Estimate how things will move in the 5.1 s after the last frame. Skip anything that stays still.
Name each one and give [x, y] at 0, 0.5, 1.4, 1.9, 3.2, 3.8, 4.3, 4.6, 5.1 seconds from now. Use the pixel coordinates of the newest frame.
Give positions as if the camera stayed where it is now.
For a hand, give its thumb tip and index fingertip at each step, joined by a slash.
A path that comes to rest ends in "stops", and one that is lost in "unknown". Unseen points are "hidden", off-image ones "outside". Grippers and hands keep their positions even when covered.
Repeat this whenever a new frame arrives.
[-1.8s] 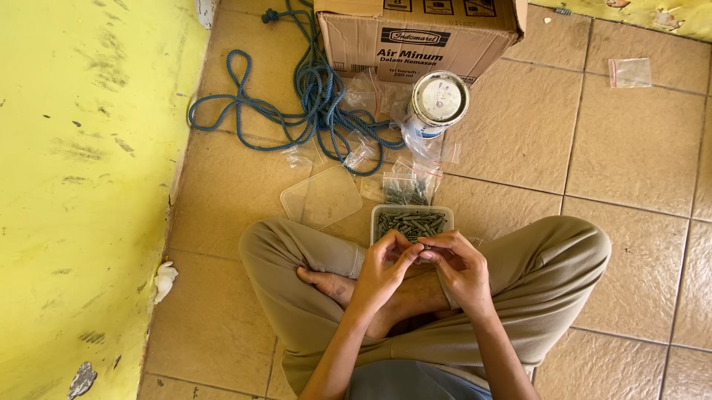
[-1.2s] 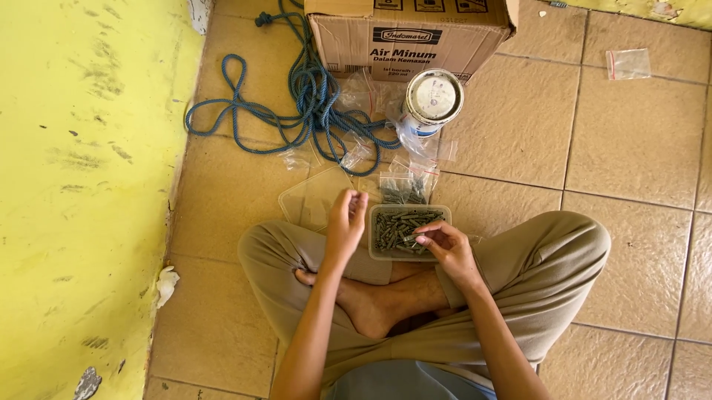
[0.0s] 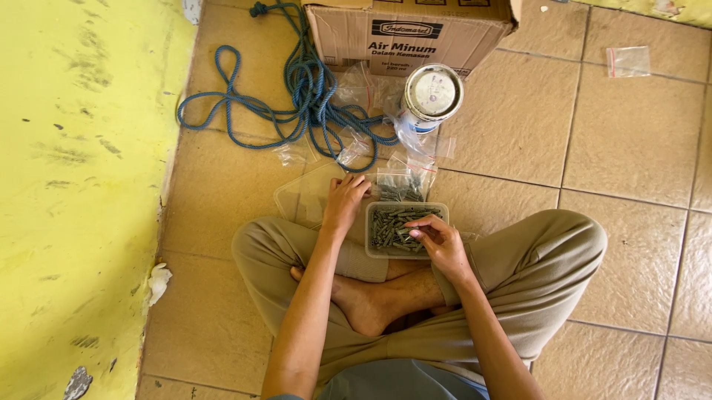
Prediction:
small clear zip bag: [389, 182] [389, 219] [396, 227] [401, 229] [396, 228] stops
left hand: [366, 194]/[367, 195] [386, 216]/[379, 210] [392, 228]/[396, 223] [404, 239]/[399, 232] [382, 241]/[387, 239] [392, 240]/[392, 236] [397, 238]/[394, 240] [406, 243]/[393, 242] [398, 236]/[392, 237]
right hand: [411, 234]/[409, 227] [410, 233]/[409, 228] [405, 234]/[402, 233] [404, 236]/[401, 239] [397, 243]/[395, 243] [399, 237]/[399, 237] stops

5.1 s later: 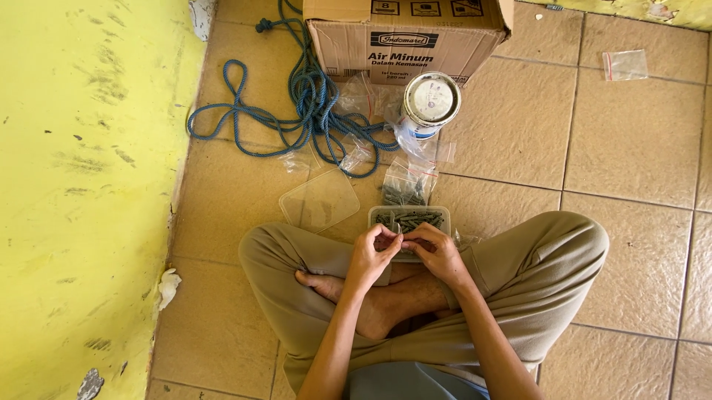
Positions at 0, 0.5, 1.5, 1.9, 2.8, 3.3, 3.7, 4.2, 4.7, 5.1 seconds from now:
left hand: [402, 239]/[397, 240] [405, 241]/[401, 245] [399, 242]/[392, 246] [396, 242]/[390, 247] [409, 263]/[406, 222] [401, 251]/[398, 223] [401, 254]/[396, 225] [401, 246]/[398, 229] [402, 252]/[402, 230] [402, 254]/[401, 229]
right hand: [406, 242]/[404, 239] [408, 249]/[409, 248] [401, 248]/[401, 247] [401, 245]/[400, 249] [404, 239]/[403, 241] [406, 235]/[404, 237] [409, 236]/[406, 238] [421, 234]/[421, 223] [408, 244]/[415, 240] [401, 247]/[399, 242]

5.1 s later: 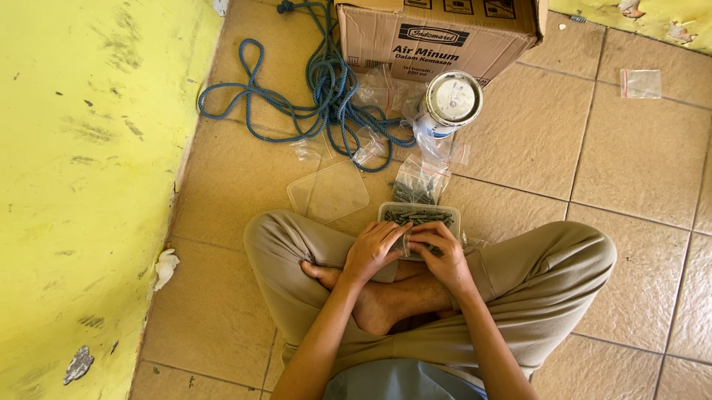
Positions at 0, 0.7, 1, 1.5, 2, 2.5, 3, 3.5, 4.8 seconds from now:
small clear zip bag: [404, 242] [399, 236] [390, 240] [375, 225] [375, 223] [377, 227] stops
left hand: [408, 251]/[410, 226] [417, 256]/[403, 206] [405, 242]/[400, 227] [392, 222]/[383, 212] [387, 211]/[377, 224] [391, 219]/[381, 223] stops
right hand: [409, 243]/[408, 239] [413, 235]/[401, 237] [409, 241]/[398, 245] [406, 249]/[406, 227] [450, 239]/[441, 227] [418, 245]/[418, 231] [417, 240]/[419, 230] [414, 239]/[421, 233] [412, 239]/[416, 237]

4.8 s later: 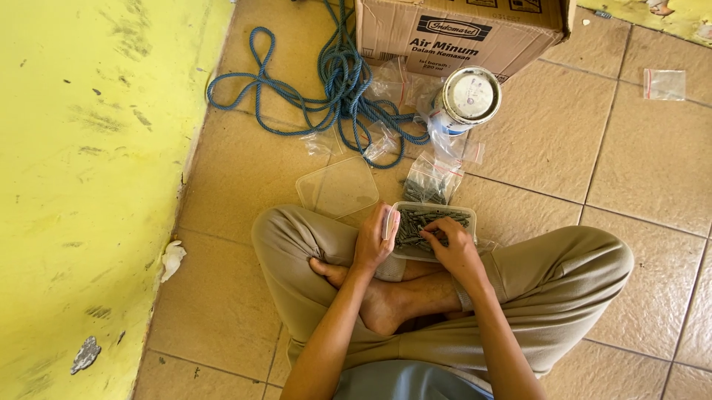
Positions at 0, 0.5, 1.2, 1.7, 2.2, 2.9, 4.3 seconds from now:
small clear zip bag: [388, 224] [403, 236] [384, 225] [386, 220] [389, 247] [402, 282] [411, 280]
grey wall plug: hidden hidden hidden hidden [433, 235] [461, 257] [461, 266]
silver screw: hidden hidden hidden hidden [418, 227] [445, 259] [443, 263]
left hand: [397, 216]/[395, 217] [414, 225]/[413, 219] [391, 209]/[393, 212] [393, 206]/[394, 208] [411, 232]/[414, 228] [432, 265]/[438, 257] [436, 272]/[442, 259]
right hand: [423, 237]/[426, 234] [419, 229]/[419, 225] [405, 224]/[409, 217] [410, 222]/[411, 218] [432, 242]/[434, 233] [462, 265]/[465, 249] [457, 275]/[466, 266]

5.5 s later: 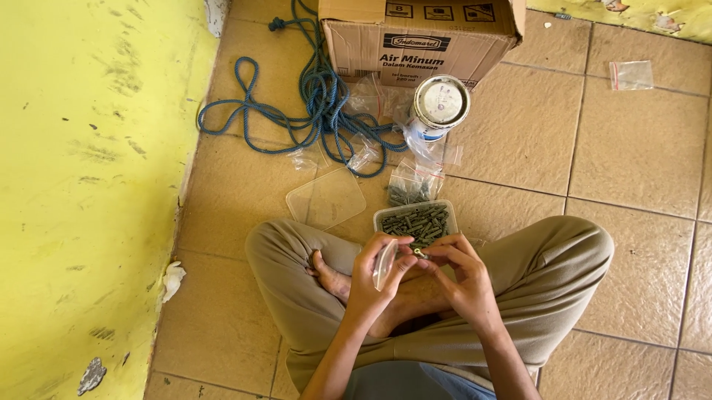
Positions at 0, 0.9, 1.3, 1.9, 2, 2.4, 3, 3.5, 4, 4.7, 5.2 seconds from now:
small clear zip bag: [385, 264] [386, 260] [401, 268] [396, 261] [394, 262] [396, 264] [390, 261] [393, 272] [400, 275] [405, 282] [409, 284]
grey wall plug: [423, 256] [436, 250] [428, 256] hidden hidden hidden [425, 262] [436, 266] hidden hidden hidden
silver screw: [417, 251] [447, 245] [441, 253] [424, 254] [421, 258] [431, 252] [430, 260] [454, 260] hidden hidden hidden
left hand: [417, 257]/[412, 238] [414, 255]/[413, 247] [418, 275]/[415, 258] [408, 255]/[420, 254] [408, 256]/[419, 257] [424, 267]/[427, 266] [424, 274]/[417, 259] [427, 304]/[407, 272] [429, 295]/[408, 270] [429, 307]/[429, 286] [385, 254]/[419, 255]
right hand: [422, 265]/[423, 254] [437, 261]/[440, 247] [435, 264]/[436, 257] [420, 254]/[419, 250] [417, 259]/[416, 255] [425, 257]/[418, 258] [430, 269]/[421, 254] [452, 271]/[453, 254] [415, 285]/[412, 271] [416, 297]/[405, 280] [420, 276]/[422, 273]

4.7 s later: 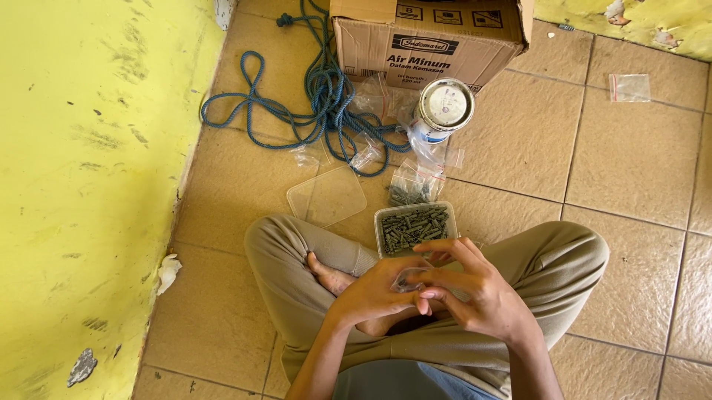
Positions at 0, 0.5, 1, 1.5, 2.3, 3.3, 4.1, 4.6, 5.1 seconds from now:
small clear zip bag: [409, 280] [412, 283] [447, 238] [439, 238] [418, 232] [389, 247] [379, 232] [388, 242] [384, 238]
left hand: [434, 305]/[432, 285] [391, 252]/[422, 255] [426, 268]/[420, 232] [417, 254]/[416, 249] [408, 239]/[404, 224] [399, 246]/[397, 226] [391, 227]/[385, 217] [396, 234]/[399, 225] [390, 227]/[389, 220]
right hand: [421, 295]/[411, 279] [424, 275]/[426, 272] [464, 237]/[461, 246] [466, 233]/[458, 246] [446, 233]/[440, 249] [405, 251]/[400, 254] [403, 241]/[406, 231] [399, 233]/[410, 221] [407, 225]/[409, 221]

